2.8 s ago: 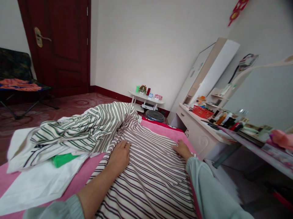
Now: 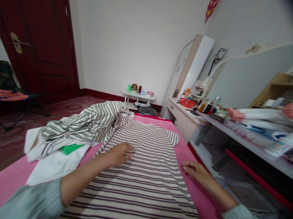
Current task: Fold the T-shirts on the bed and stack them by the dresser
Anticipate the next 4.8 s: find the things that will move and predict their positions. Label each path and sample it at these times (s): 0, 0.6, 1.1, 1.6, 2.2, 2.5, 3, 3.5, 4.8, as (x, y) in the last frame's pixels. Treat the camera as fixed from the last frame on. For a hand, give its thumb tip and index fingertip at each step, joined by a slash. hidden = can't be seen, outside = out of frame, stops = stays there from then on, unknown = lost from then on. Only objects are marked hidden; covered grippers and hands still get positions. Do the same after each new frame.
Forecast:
white T-shirt with dark purple stripes: (140, 163) (140, 153) (138, 155) (138, 153) (138, 151) (138, 150) (138, 149) (139, 152) (135, 155)
left hand: (131, 154)/(135, 148) (137, 145)/(137, 138) unknown
right hand: (183, 167)/(182, 169) (164, 138)/(164, 133) (153, 142)/(152, 138) unknown

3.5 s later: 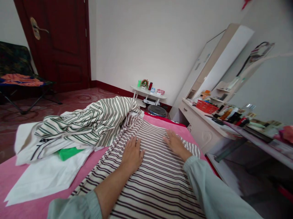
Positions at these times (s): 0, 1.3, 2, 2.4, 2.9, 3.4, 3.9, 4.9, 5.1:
white T-shirt with dark purple stripes: (150, 165) (145, 169) (140, 168) (150, 183) (148, 191) (149, 191) (160, 187) (155, 167) (157, 165)
left hand: (143, 149)/(140, 139) (130, 133)/(129, 120) (123, 113)/(125, 108) (154, 124)/(152, 113) (102, 188)/(101, 174) outside outside (151, 159)/(152, 149) (151, 160)/(152, 149)
right hand: (165, 140)/(166, 132) (155, 155)/(153, 150) (156, 154)/(154, 151) (158, 150)/(158, 143) (156, 153)/(156, 145) (151, 145)/(151, 139) (157, 144)/(157, 139) (159, 135)/(160, 134) (164, 137)/(165, 134)

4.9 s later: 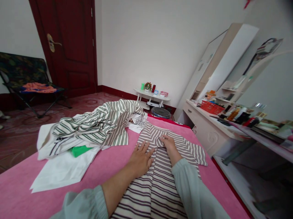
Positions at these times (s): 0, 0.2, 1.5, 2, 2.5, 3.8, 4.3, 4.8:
white T-shirt with dark purple stripes: (159, 167) (161, 165) (162, 170) (165, 172) (157, 184) (154, 180) (156, 173) (156, 167)
left hand: (154, 159)/(155, 149) (155, 159)/(156, 149) (154, 160)/(157, 152) (154, 160)/(157, 151) (152, 156)/(152, 144) (163, 134)/(164, 133) (151, 143)/(155, 141) (152, 146)/(156, 144)
right hand: (163, 136)/(163, 135) (167, 138)/(168, 135) (180, 146)/(180, 141) (197, 154)/(202, 157) (168, 151)/(167, 140) unknown

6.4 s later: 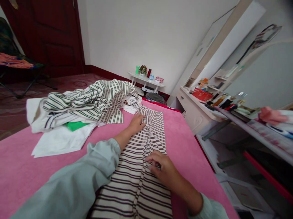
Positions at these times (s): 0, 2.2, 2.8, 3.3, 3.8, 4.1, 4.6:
white T-shirt with dark purple stripes: (144, 152) (146, 134) (148, 135) (148, 133) (148, 133) (148, 134) (147, 154)
left hand: (144, 124)/(146, 118) (137, 120)/(139, 113) (150, 125)/(150, 119) (150, 130)/(149, 122) (135, 158)/(138, 142) (129, 154)/(134, 154) (149, 180)/(153, 166)
right hand: (153, 166)/(147, 163) (160, 126)/(158, 123) (157, 123)/(157, 116) (152, 128)/(154, 121) (163, 153)/(162, 142) (167, 165)/(160, 161) (157, 163)/(153, 149)

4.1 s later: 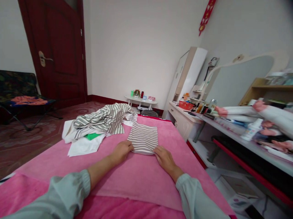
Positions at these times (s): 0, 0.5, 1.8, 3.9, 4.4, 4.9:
white T-shirt with dark purple stripes: (144, 139) (144, 153) (143, 152) (140, 152) (143, 146) (144, 144)
left hand: (130, 151)/(134, 152) (144, 162)/(147, 155) (135, 138)/(132, 132) (131, 163)/(129, 160) (132, 138)/(134, 138) (148, 149)/(150, 148)
right hand: (157, 154)/(152, 153) (150, 154)/(147, 146) (154, 142)/(159, 138) unknown

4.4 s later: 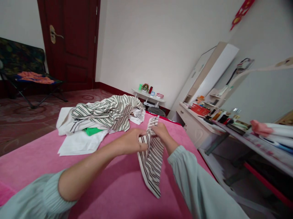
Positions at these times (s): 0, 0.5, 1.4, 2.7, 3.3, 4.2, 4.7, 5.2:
white T-shirt with dark purple stripes: (152, 153) (154, 151) (155, 147) (173, 157) (182, 126) (180, 133) (176, 129) (178, 131)
left hand: (145, 147)/(147, 148) (166, 168)/(168, 166) (143, 148)/(142, 139) (152, 144)/(152, 139) (155, 146)/(155, 139) (155, 146)/(155, 139) unknown

